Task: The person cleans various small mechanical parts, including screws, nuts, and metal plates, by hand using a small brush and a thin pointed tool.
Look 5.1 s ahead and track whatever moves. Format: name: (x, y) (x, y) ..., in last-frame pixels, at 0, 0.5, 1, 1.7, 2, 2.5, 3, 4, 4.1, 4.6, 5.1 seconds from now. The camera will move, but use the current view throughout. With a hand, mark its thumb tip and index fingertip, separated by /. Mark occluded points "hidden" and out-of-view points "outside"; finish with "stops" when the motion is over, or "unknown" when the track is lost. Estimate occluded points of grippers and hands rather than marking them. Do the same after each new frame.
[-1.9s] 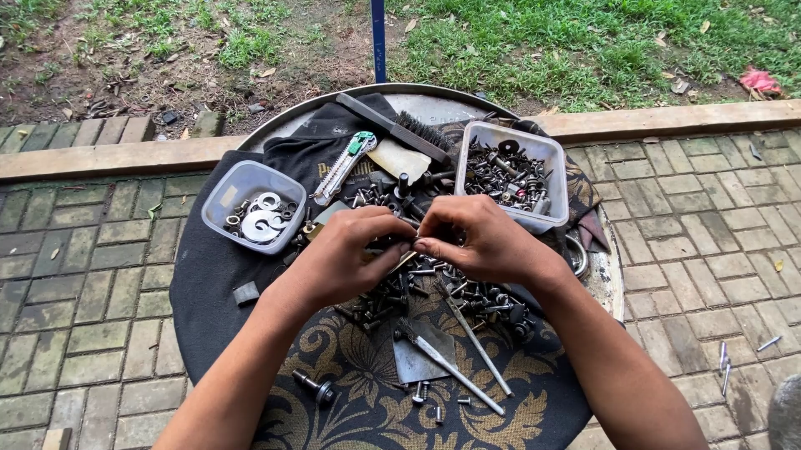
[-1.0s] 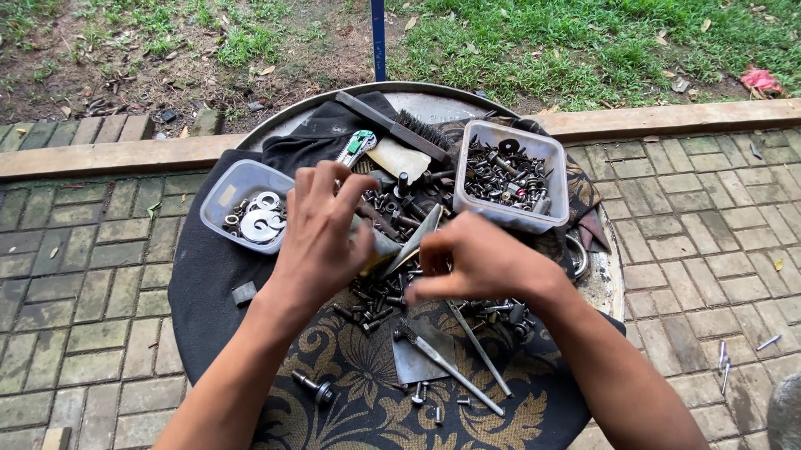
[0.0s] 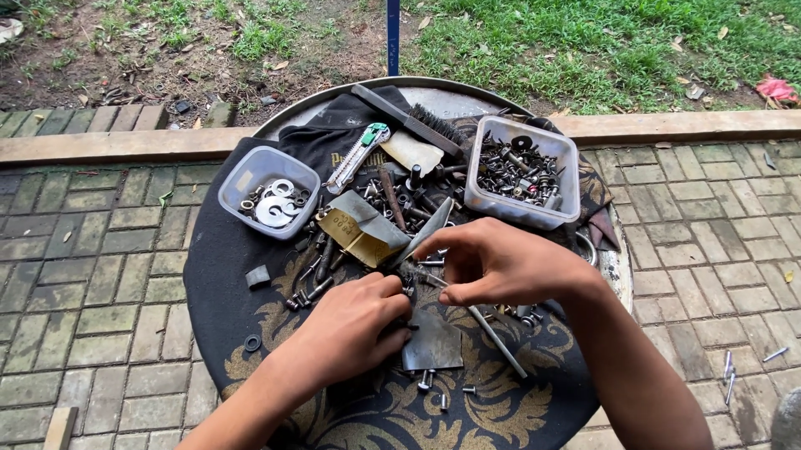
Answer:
small white-handled brush: (446, 285) (450, 250) (433, 255) (416, 229) stops
small silver-handled brush with frayed bristles: (489, 333) (489, 333) (489, 333) (494, 317) (479, 288) (477, 290) (498, 261) (473, 328) (473, 323) (476, 331) (509, 307)
left hand: (408, 336)/(393, 324) (408, 331)/(400, 319) (406, 332)/(401, 319) (409, 330)/(402, 319) (409, 328)/(401, 317) (406, 329)/(402, 315) (398, 326)/(394, 317) (409, 331)/(395, 324) (410, 330)/(394, 325) (410, 329)/(396, 324) (422, 329)/(414, 292)
right hand: (438, 302)/(414, 270) (453, 250)/(442, 247) (440, 255)/(428, 230) (480, 320)/(488, 309) (487, 296)/(501, 300) (481, 297)/(466, 298) (474, 261)/(468, 269) (471, 339)/(481, 340) (473, 336)/(485, 335) (470, 344)/(481, 348) (508, 316)/(521, 315)

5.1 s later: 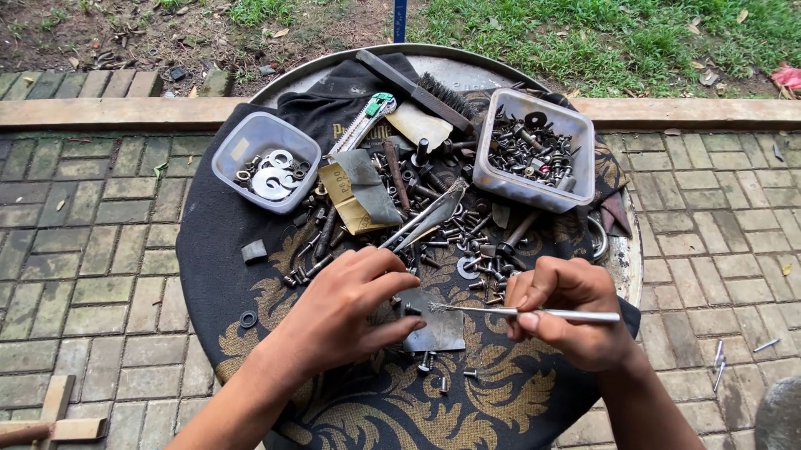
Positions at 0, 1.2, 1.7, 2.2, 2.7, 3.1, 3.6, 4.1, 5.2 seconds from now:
small silver-handled brush with frayed bristles: (526, 312) (510, 292) (506, 298) (509, 301) (514, 305) (509, 303) (514, 304) (507, 305) (512, 285)
left hand: (423, 324)/(417, 284) (426, 311)/(419, 293) (422, 308)/(419, 305) (424, 315)/(419, 310) (422, 314)/(423, 316) (418, 308)/(414, 312) (418, 316)/(414, 309) (411, 306)/(426, 280) (413, 315)/(436, 274)
right hand: (518, 317)/(532, 316) (524, 272)/(514, 290) (514, 278)/(509, 299) (521, 281)/(526, 301) (523, 288)/(531, 306) (518, 286)/(517, 306) (521, 289)/(527, 310) (498, 305)/(502, 312) (496, 282)/(504, 291)

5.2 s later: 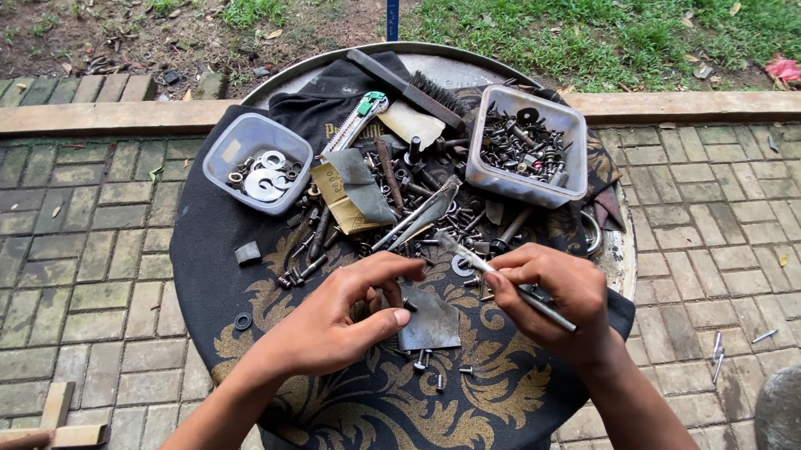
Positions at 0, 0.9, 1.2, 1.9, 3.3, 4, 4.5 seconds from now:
small silver-handled brush with frayed bristles: (506, 280) (504, 282) (502, 282) (509, 283) (540, 236) (538, 229) (545, 238)
left hand: (408, 312)/(431, 271) (404, 315)/(428, 243) (407, 319)/(430, 239) (409, 287)/(412, 257) (435, 283)/(425, 276) (463, 235)/(458, 218) (465, 212)/(463, 204)
right hand: (490, 278)/(498, 287) (489, 281)/(506, 291) (487, 281)/(499, 291) (494, 281)/(517, 291) (526, 228)/(529, 225) (523, 221)/(513, 224) (512, 242)/(518, 236)

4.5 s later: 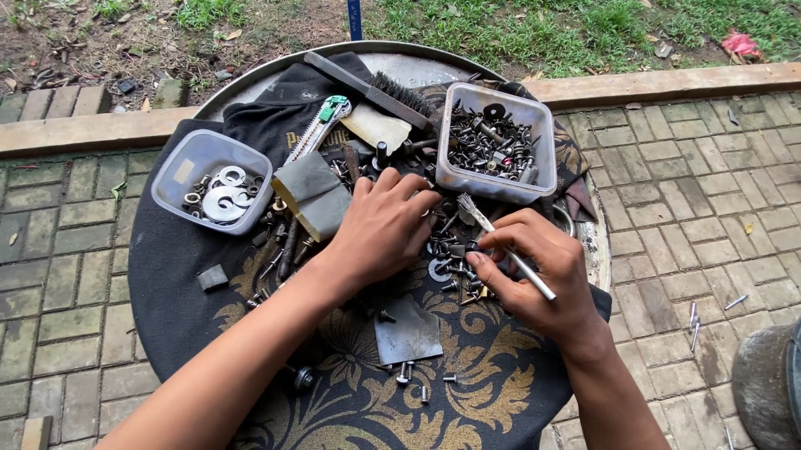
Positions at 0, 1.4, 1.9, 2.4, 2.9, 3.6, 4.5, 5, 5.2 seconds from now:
small silver-handled brush with frayed bristles: (507, 246) (482, 274) (475, 302) (473, 294) (466, 314) (454, 346) (456, 342) (459, 343) (462, 339)
left hand: (429, 221)/(427, 212) (384, 347)/(366, 357) (380, 332)/(365, 336) (379, 333)/(371, 330) (378, 332)/(375, 326) (383, 332)/(379, 325) stops
right hand: (475, 253)/(480, 246) (463, 272)/(464, 268) (448, 307)/(449, 300) (448, 296)/(452, 292) (441, 314)/(453, 317) (423, 346)/(453, 347) (430, 343)/(457, 341) stops

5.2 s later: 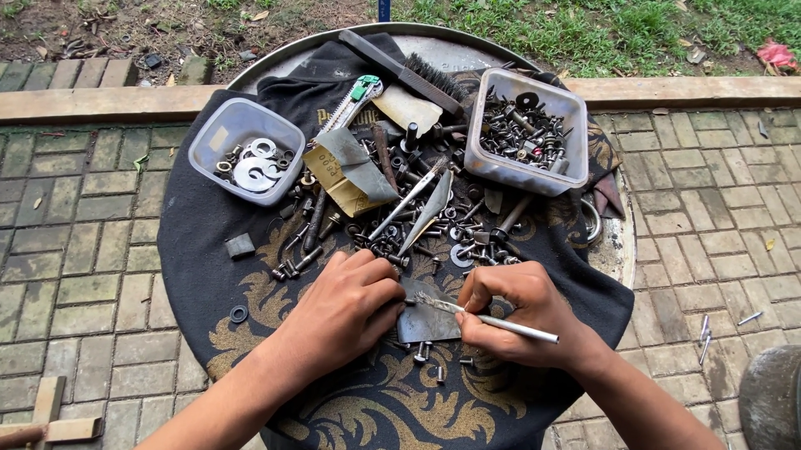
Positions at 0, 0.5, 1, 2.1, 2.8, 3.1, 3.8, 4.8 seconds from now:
small silver-handled brush with frayed bristles: (486, 319) (475, 320) (474, 331) (478, 324) (479, 325) (477, 325) (478, 325) (484, 326)

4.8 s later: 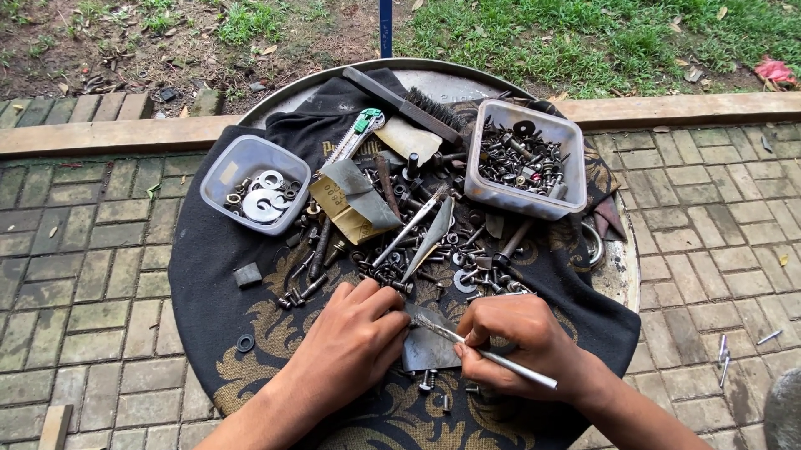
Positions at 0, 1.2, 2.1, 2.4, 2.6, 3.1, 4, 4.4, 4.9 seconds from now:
left hand: (409, 334)/(394, 334) (408, 326)/(397, 328) (408, 324)/(402, 322) (405, 325)/(397, 323) (404, 324)/(389, 328) (402, 324)/(387, 332) stops
right hand: (455, 343)/(481, 349) (451, 337)/(482, 341) (451, 333)/(480, 343) (452, 331)/(483, 342) (455, 335)/(483, 343) (449, 339)/(476, 348) (449, 338)/(473, 347) (449, 328)/(478, 339) (448, 336)/(480, 344)

